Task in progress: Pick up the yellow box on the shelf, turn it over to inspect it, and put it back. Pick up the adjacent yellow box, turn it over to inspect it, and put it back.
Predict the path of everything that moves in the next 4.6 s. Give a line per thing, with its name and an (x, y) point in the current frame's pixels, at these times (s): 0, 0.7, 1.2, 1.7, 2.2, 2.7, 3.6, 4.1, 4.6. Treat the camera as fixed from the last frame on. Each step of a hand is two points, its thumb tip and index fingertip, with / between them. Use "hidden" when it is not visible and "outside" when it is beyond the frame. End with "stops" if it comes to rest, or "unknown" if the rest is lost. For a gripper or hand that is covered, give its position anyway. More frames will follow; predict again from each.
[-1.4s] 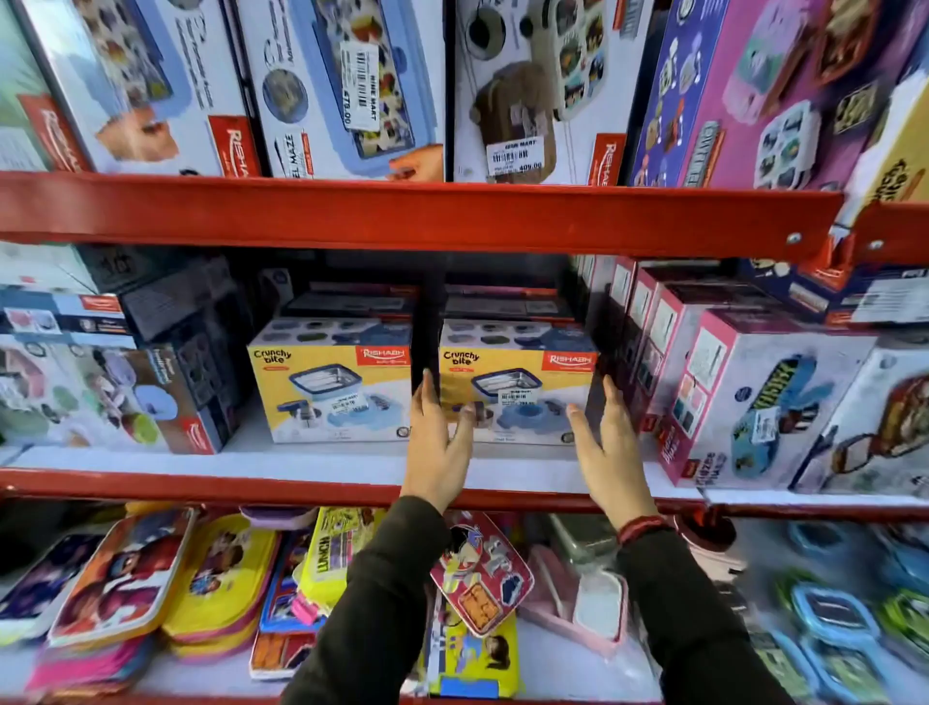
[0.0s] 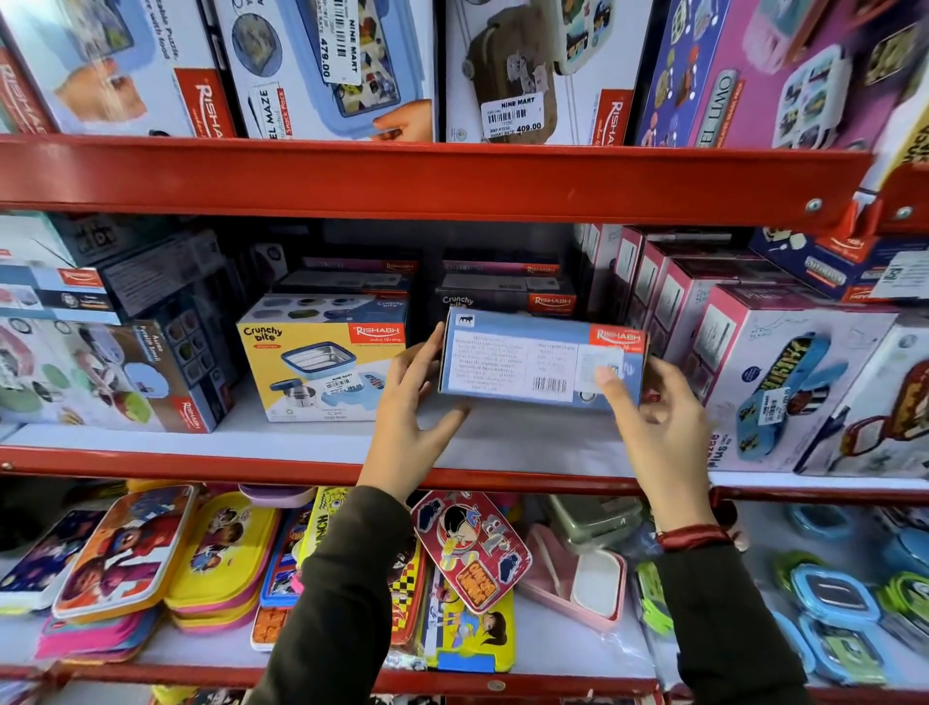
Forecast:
yellow and black Crunchy Bite box: (541, 359) (515, 366) stops
yellow and black Crunchy Bite box: (324, 360) (324, 360) (324, 360) (324, 360) (310, 365) (290, 377) (313, 365) (302, 365) (267, 392)
left hand: (467, 400)/(439, 327) (449, 380)/(434, 342) (403, 380)/(396, 348) (279, 385)/(219, 358) (250, 389)/(236, 361) (204, 379)/(197, 337) (255, 356)/(235, 336) (238, 353)/(226, 326) (158, 377)/(185, 348)
right hand: (605, 375)/(624, 359) (586, 388)/(597, 356) (570, 387)/(585, 357) (389, 406)/(413, 387) (353, 440)/(392, 371) (358, 388)/(390, 357) (378, 389)/(402, 352) (354, 386)/(387, 340) (362, 421)/(371, 371)

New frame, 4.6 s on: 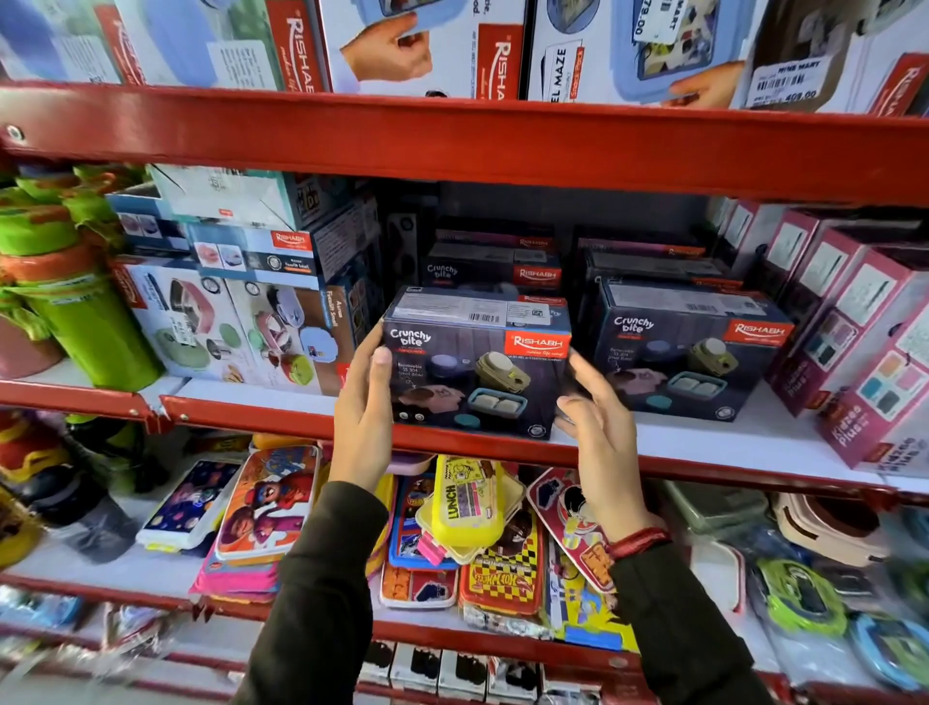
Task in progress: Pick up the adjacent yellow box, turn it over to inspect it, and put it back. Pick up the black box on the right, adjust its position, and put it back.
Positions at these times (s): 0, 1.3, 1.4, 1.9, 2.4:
yellow and black Crunchy Bite box: (687, 350) (687, 350) (685, 350) (698, 380) (701, 392)
yellow and black Crunchy Bite box: (476, 365) (514, 370) stops
left hand: (380, 344)/(386, 316) (710, 336)/(646, 282) (676, 323)/(601, 298) (660, 375)/(618, 342) (665, 398)/(615, 357)
right hand: (562, 400)/(564, 350) (796, 354)/(833, 321) (780, 356)/(800, 328) (822, 405)/(819, 368) (842, 433)/(832, 386)

